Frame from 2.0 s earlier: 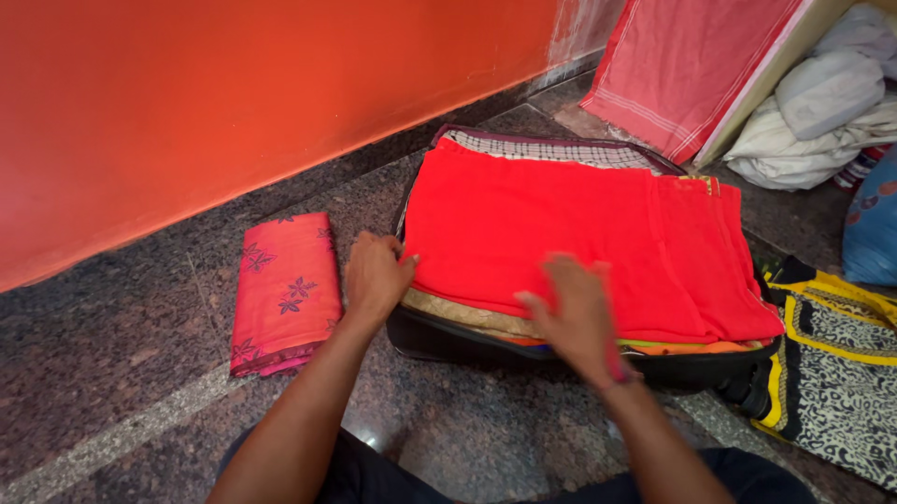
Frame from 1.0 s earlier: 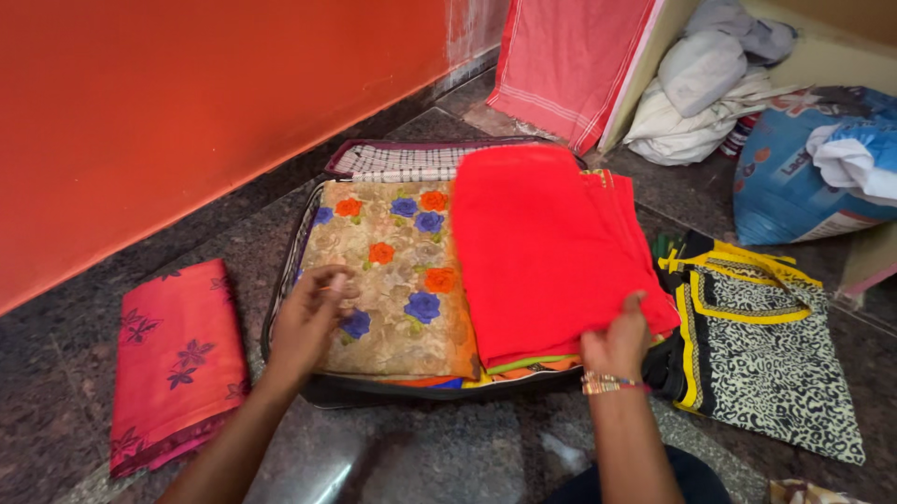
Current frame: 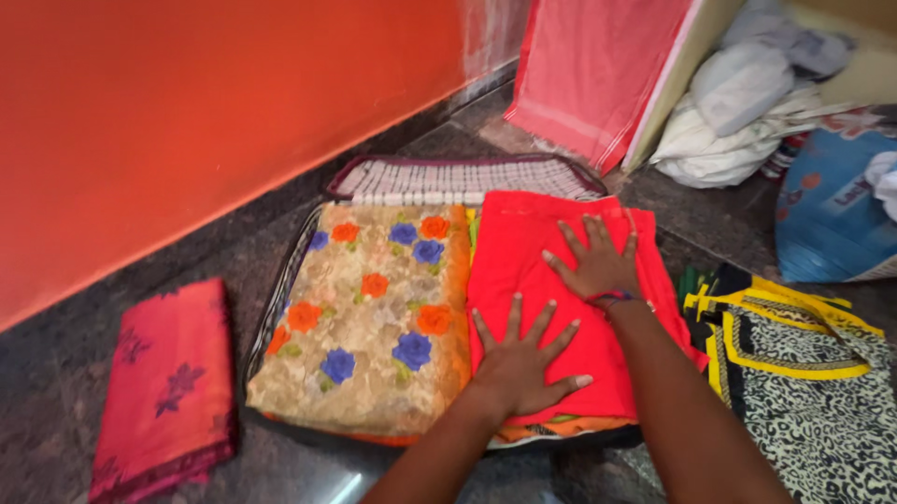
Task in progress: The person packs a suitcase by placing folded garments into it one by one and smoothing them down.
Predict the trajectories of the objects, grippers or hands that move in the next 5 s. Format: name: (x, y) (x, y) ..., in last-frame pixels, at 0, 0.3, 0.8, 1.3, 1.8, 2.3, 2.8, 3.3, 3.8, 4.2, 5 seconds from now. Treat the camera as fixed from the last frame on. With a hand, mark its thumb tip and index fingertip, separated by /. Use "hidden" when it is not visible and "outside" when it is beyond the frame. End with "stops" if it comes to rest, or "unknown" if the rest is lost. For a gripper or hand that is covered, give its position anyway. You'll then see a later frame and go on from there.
red folded cloth: (568, 301) (565, 312) (552, 310) (561, 319) (573, 311) (585, 316) stops
black-and-white leopard-print garment with yellow trim: (806, 399) (806, 399) (806, 399) (806, 399) (806, 399) (779, 400) (803, 406) (777, 404) (804, 402) (877, 443) (670, 94)
left hand: (592, 383)/(577, 318) (565, 270)/(545, 222) (545, 256)/(521, 214) (547, 264)/(522, 223) (579, 323)/(562, 262) (706, 381)/(688, 315) outside/(854, 475) (783, 474)/(778, 483) (737, 424)/(750, 447) (794, 406)/(779, 388) (562, 117)/(548, 92)
right hand: (544, 261)/(562, 220) (574, 240)/(604, 200) (552, 232)/(582, 207) (622, 392)/(628, 333) (606, 381)/(626, 330) (863, 476)/outside outside (850, 485)/(837, 490) (892, 485)/(888, 474) outside (825, 177)/(862, 115)

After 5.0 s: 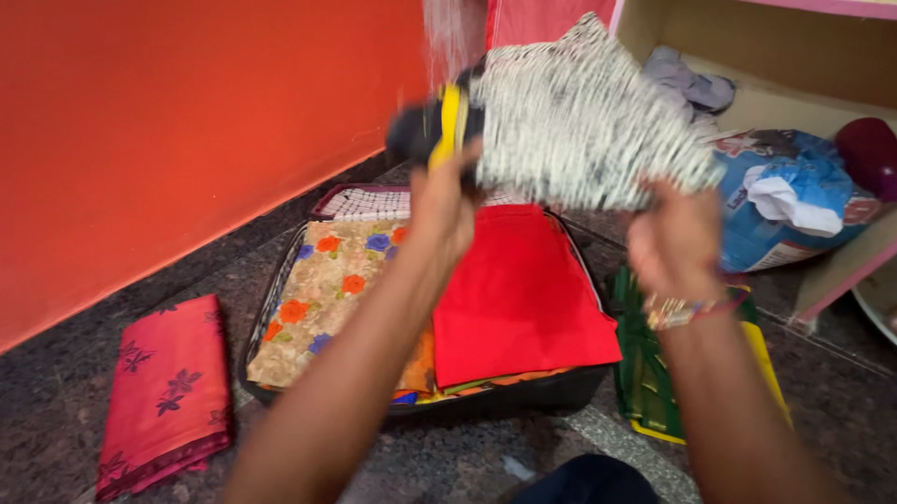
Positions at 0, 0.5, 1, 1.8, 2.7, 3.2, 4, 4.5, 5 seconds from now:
black-and-white leopard-print garment with yellow trim: (561, 129) (522, 286) (506, 290) (517, 298) (514, 335) (513, 319) (514, 308) (509, 302) (522, 300)
left hand: (475, 146)/(467, 131) (467, 350)/(449, 326) (500, 369)/(484, 321) (521, 417)/(514, 360) (501, 239)/(473, 230) (501, 241)/(472, 219) (524, 280)/(503, 245) (494, 325)/(482, 287) (301, 355)/(274, 315)
right hand: (644, 176)/(660, 136) (592, 341)/(642, 309) (576, 367)/(577, 337) (572, 376)/(582, 381) (501, 241)/(528, 227) (517, 225)/(545, 205) (535, 290)/(554, 262) (534, 336)/(549, 302) (545, 347)/(560, 313)

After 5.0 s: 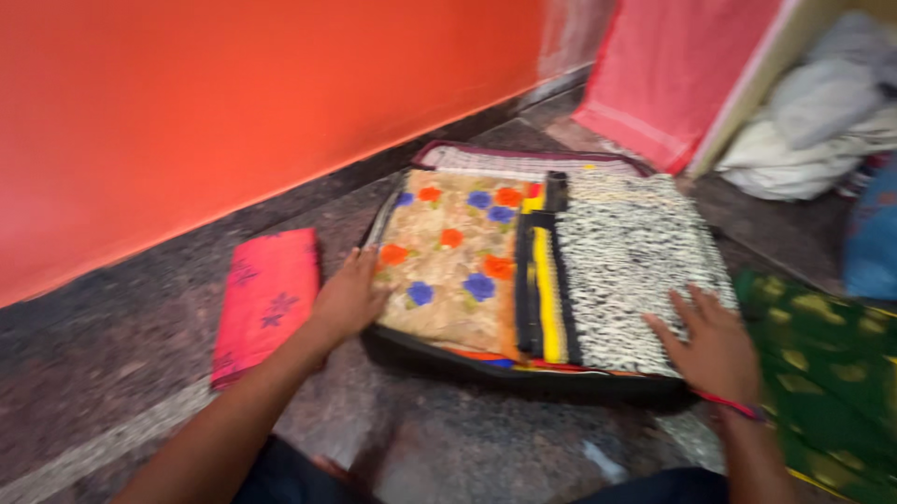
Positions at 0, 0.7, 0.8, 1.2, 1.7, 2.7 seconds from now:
small dark green garment with gold motifs: (838, 399) (838, 399) (838, 399) (838, 399) (828, 388) outside
left hand: (395, 286)/(373, 244) (272, 334)/(254, 334) (273, 315)/(249, 296) (410, 258)/(384, 208) (669, 290)/(651, 251) (703, 280)/(669, 260)
right hand: (649, 323)/(671, 291) (690, 314)/(699, 309) (745, 330)/(749, 319) (841, 394)/(860, 405) (831, 416)/(872, 419) outside

